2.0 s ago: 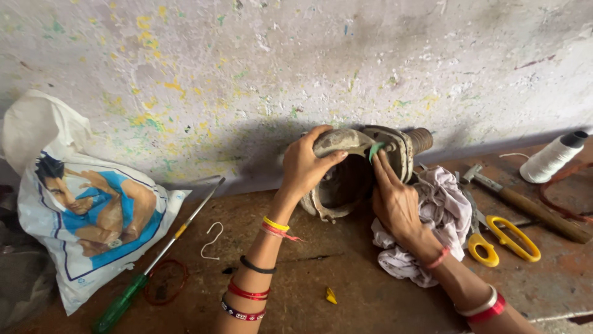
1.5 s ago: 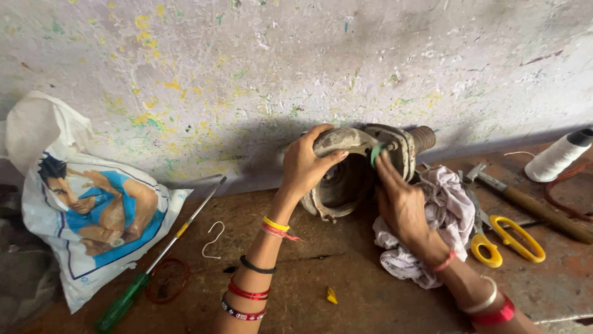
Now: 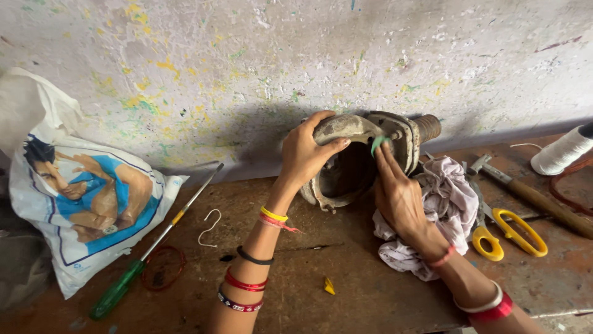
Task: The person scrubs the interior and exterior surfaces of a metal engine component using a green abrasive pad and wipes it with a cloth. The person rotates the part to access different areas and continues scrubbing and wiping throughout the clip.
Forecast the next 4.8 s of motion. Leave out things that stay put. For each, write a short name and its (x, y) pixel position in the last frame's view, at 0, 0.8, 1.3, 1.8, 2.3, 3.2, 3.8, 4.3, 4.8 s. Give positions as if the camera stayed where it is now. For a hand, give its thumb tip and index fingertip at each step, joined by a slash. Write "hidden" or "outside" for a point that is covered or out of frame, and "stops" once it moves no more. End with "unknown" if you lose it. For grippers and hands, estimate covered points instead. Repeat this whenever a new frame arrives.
metal pump housing: (361, 155) (358, 156) (351, 156) (349, 158) (347, 158) (356, 156) (356, 156) (352, 153) (351, 154)
green abrasive pad: (378, 145) (364, 115) (339, 135) (329, 114) (332, 161) (314, 208) (288, 173) (302, 180) (309, 182)
left hand: (347, 142)/(333, 114) (311, 116)/(307, 94) (301, 115)/(300, 93) (277, 112)/(297, 96) (309, 110)/(312, 101) (308, 208)/(304, 205) (300, 168)/(292, 159) (301, 170)/(294, 169) (301, 171)/(296, 168)
right hand: (381, 177)/(381, 142) (374, 163)/(360, 123) (374, 151)/(328, 128) (371, 138)/(332, 121) (370, 183)/(342, 170) (351, 207)/(342, 187) (362, 175)/(356, 161) (350, 120)/(343, 108) (351, 121)/(344, 108)

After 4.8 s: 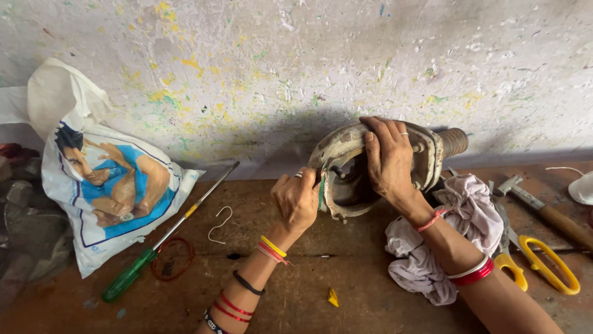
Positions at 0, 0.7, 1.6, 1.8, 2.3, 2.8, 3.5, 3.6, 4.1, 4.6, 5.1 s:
green abrasive pad: (322, 189) (304, 197) (298, 244) stops
pale lilac cloth: (445, 237) (445, 237) (440, 210) (446, 213) (465, 212) (250, 243) (252, 265) stops
wooden-handled hammer: (547, 212) (547, 212) (547, 212) (547, 212) (588, 226) (580, 224) (569, 209) (562, 206) (524, 209) (520, 214) (447, 207)
small yellow screwdriver: hidden hidden (397, 225) (397, 225) (397, 225) (397, 225) (442, 211) (437, 217) (297, 157) (290, 117) (275, 160)
left hand: (316, 177)/(312, 173) (307, 193)/(301, 193) (354, 263)/(335, 253) (437, 246)/(439, 233) (469, 238)/(471, 216) (289, 223)/(279, 222) (408, 236)/(426, 211) (408, 226)/(419, 215) (294, 140)/(291, 119) (274, 83)/(270, 58) (292, 123)/(291, 104)
right hand: (371, 131)/(365, 118) (371, 134)/(369, 117) (459, 189)/(450, 179) (511, 168)/(508, 155) (528, 196)/(531, 172) (520, 194)/(538, 190) (535, 172)/(546, 171) (528, 175)/(538, 171) (497, 175)/(504, 170) (491, 182)/(495, 172) (418, 180)/(424, 163)

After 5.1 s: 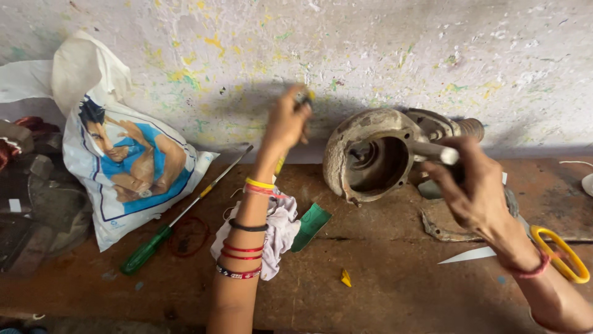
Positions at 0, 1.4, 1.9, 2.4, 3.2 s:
wooden-handled hammer: (468, 178) (406, 130) (438, 117) (431, 121) (421, 149)
small yellow screwdriver: (290, 141) (287, 140) (286, 118) (281, 118) (280, 119)
left hand: (308, 105)/(307, 87) (289, 91)/(296, 92) (259, 78)/(248, 63) (258, 84)/(236, 68) (257, 88)/(233, 72)
right hand: (433, 162)/(439, 146) (344, 128)/(344, 128) (381, 104)/(385, 94) (364, 116)/(367, 106) (339, 171)/(336, 156)

